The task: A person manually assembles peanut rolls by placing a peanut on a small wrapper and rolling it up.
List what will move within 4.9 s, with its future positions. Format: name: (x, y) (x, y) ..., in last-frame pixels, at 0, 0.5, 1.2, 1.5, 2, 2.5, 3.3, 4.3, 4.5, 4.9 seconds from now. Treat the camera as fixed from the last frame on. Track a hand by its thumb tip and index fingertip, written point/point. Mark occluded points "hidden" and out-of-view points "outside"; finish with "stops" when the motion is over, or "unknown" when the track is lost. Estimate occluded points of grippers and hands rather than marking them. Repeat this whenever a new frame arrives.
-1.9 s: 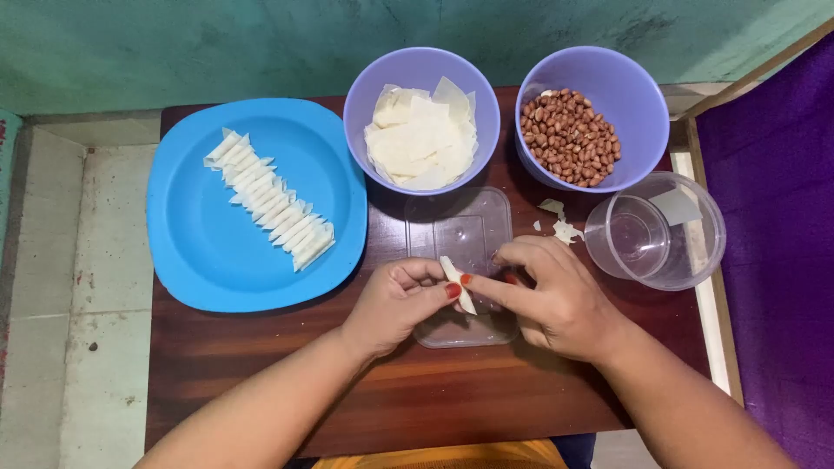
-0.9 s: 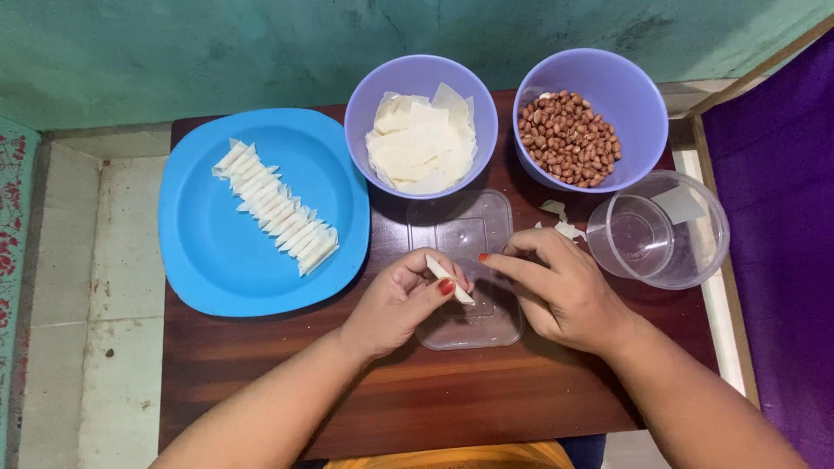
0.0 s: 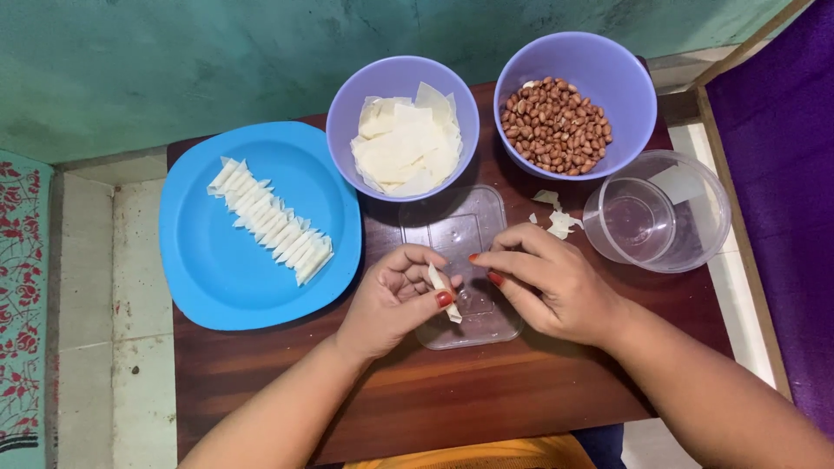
rolled white pastry wrapper: (444, 293) (438, 299) (424, 287) (429, 280) (440, 278) (441, 283) (447, 281) (448, 284) (451, 283) (455, 280)
left hand: (448, 298)/(442, 263) (445, 305)/(441, 245) (428, 297)/(417, 229) (431, 290)/(415, 229) (447, 286)/(434, 241) (455, 294)/(444, 247) (450, 287)/(448, 257) (450, 290)/(452, 279) stops
right hand: (499, 272)/(478, 261) (501, 271)/(480, 260) (450, 328)/(459, 297) (443, 316)/(450, 265) (448, 290)/(453, 261) (460, 281)/(458, 263) stops

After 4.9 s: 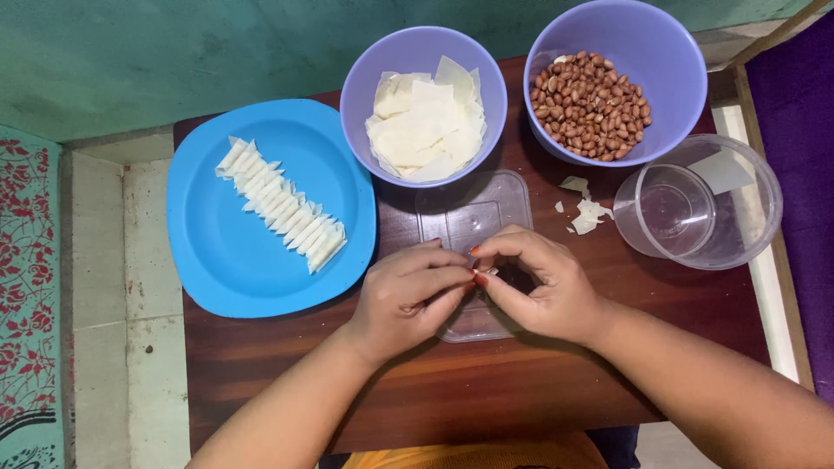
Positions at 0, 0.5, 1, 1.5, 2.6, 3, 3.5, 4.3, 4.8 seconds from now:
rolled white pastry wrapper: (474, 272) (467, 275) (306, 223) (324, 249) (326, 257) hidden hidden (330, 258) (330, 258)
small white pastry wrapper: hidden hidden hidden hidden hidden hidden hidden (463, 293) (477, 267)
left hand: (468, 280)/(475, 274) (464, 280)/(472, 268) (299, 231)/(305, 221) (309, 243)/(315, 238) (307, 236)/(310, 233) (378, 186)/(374, 188) (419, 156)/(424, 157) (454, 277)/(461, 272) (459, 280)/(471, 275)
right hand: (476, 274)/(473, 255) (476, 277)/(472, 258) (478, 270)/(472, 251) (471, 270)/(464, 255) (471, 271)/(462, 266) (486, 271)/(486, 290) (487, 273)/(474, 267) (486, 301)/(470, 225) (493, 262)/(477, 268)

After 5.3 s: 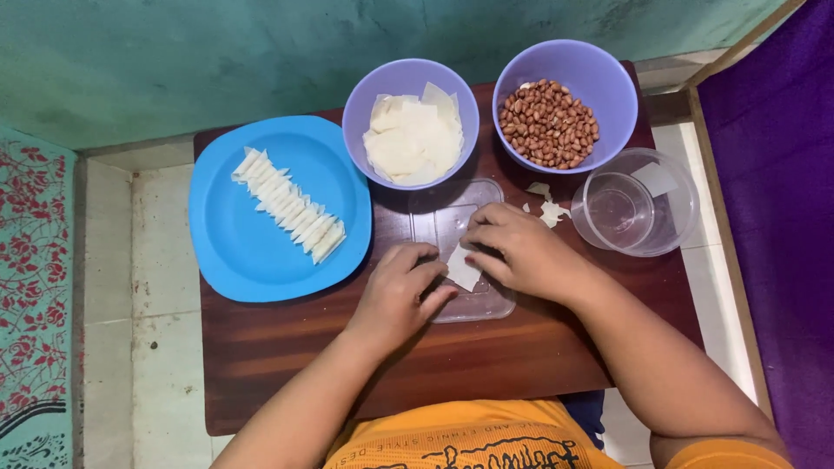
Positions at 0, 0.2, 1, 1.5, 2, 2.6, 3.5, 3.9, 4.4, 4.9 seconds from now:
reddish-brown peanut: hidden hidden hidden hidden hidden hidden hidden (498, 221) (452, 275) (454, 274)
left hand: (453, 285)/(449, 267) (453, 293)/(442, 265) (459, 294)/(432, 296) (458, 294)/(435, 297) (458, 292)/(433, 296) (454, 285)/(437, 284) (408, 296)/(408, 298) (431, 291)/(425, 286) (458, 286)/(452, 274) (456, 280)/(450, 271)
right hand: (474, 257)/(467, 244) (466, 250)/(462, 236) (459, 263)/(453, 251) (554, 194)/(541, 178) (583, 135)/(566, 126) (561, 134)/(547, 127) (548, 125)/(539, 115) (506, 225)/(500, 218) (466, 279)/(460, 274) (467, 276)/(459, 272)

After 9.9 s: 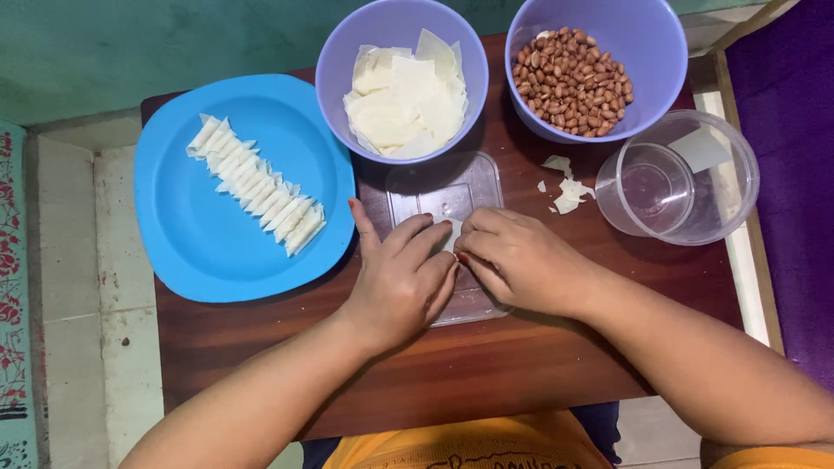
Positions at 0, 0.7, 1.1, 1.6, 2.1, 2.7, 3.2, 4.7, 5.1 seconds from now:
right hand: (468, 254)/(473, 257) (468, 260)/(471, 256) (483, 252)/(466, 250) (476, 259)/(466, 253) (463, 261)/(473, 260) (479, 250)/(466, 248) (486, 249)/(469, 247) (483, 249)/(470, 240) (474, 254)/(470, 248)

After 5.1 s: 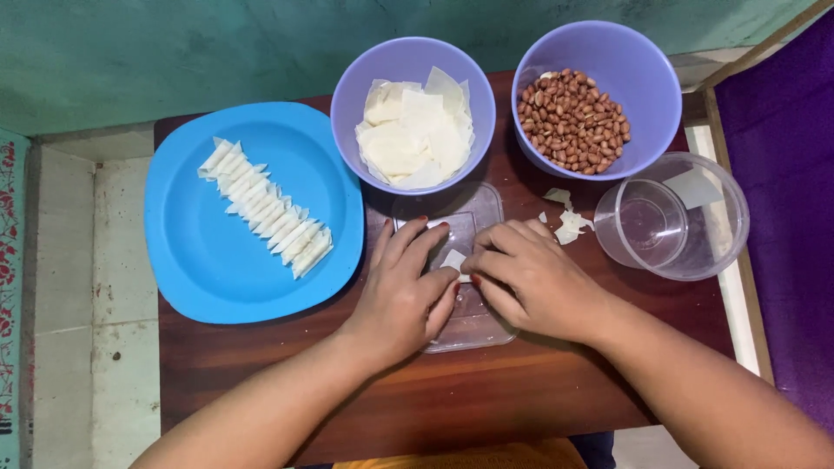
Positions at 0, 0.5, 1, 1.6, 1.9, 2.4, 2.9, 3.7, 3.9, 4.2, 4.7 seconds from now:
small white pastry wrapper: (457, 266) (458, 267) (459, 267) (459, 267) (463, 270) (472, 294) (471, 300) (470, 281) (471, 278) (464, 283) (454, 284)
left hand: (457, 280)/(455, 272) (460, 281)/(458, 273) (460, 281)/(458, 265) (460, 277)/(458, 265) (459, 277)/(456, 266) (462, 296)/(461, 291) (455, 316)/(466, 317) (460, 302)/(463, 293) (457, 301)/(463, 293) (451, 299)/(449, 271) (448, 300)/(451, 282)
right hand: (479, 277)/(475, 271) (468, 281)/(480, 277) (469, 285)/(480, 276) (469, 281)/(477, 273) (474, 276)/(470, 260) (479, 312)/(474, 251) (471, 319)/(462, 304) (465, 298)/(458, 288) (465, 294)/(457, 283) (465, 293)/(460, 283) (470, 308)/(463, 263)

